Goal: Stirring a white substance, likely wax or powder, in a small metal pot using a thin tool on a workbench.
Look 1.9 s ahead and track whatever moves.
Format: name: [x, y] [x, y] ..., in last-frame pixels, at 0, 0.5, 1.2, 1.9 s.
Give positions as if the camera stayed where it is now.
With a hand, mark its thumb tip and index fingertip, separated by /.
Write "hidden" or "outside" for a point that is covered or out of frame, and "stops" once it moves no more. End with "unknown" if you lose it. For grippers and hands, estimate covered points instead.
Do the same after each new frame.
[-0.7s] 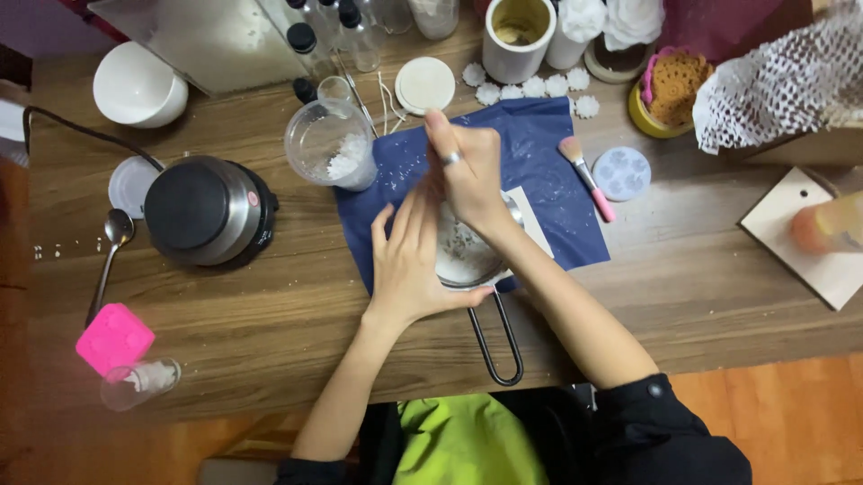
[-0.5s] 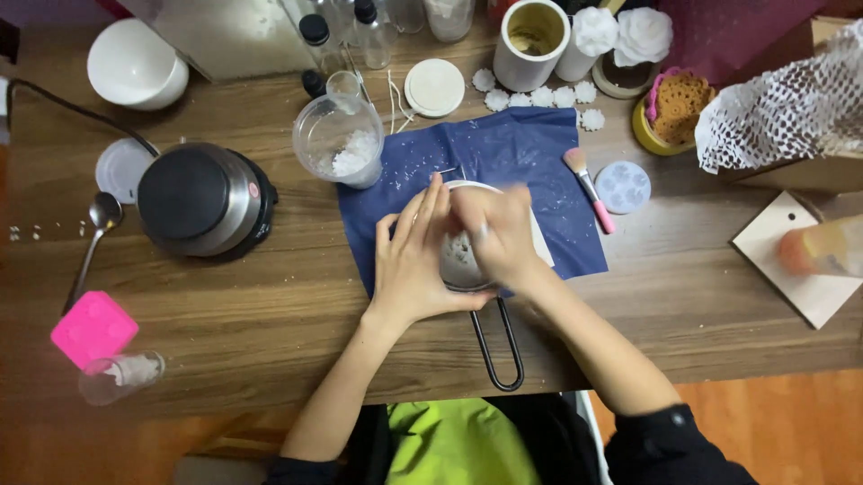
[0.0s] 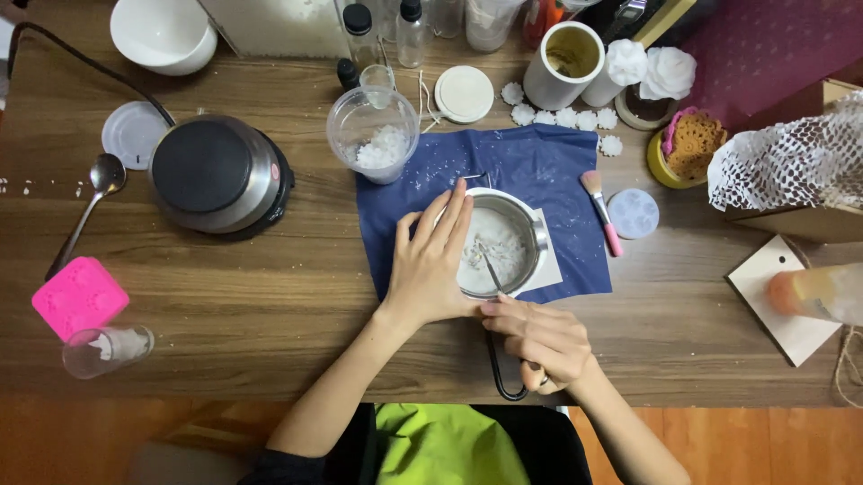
thin metal stirring tool: [492, 272] [503, 245] [513, 219] [513, 216]
left hand: [495, 299]/[472, 199] [506, 303]/[477, 208] [510, 301]/[478, 266] [516, 301]/[486, 247]
right hand: [523, 368]/[507, 356] [602, 271]/[560, 279] [658, 200]/[585, 217] [599, 208]/[549, 256]

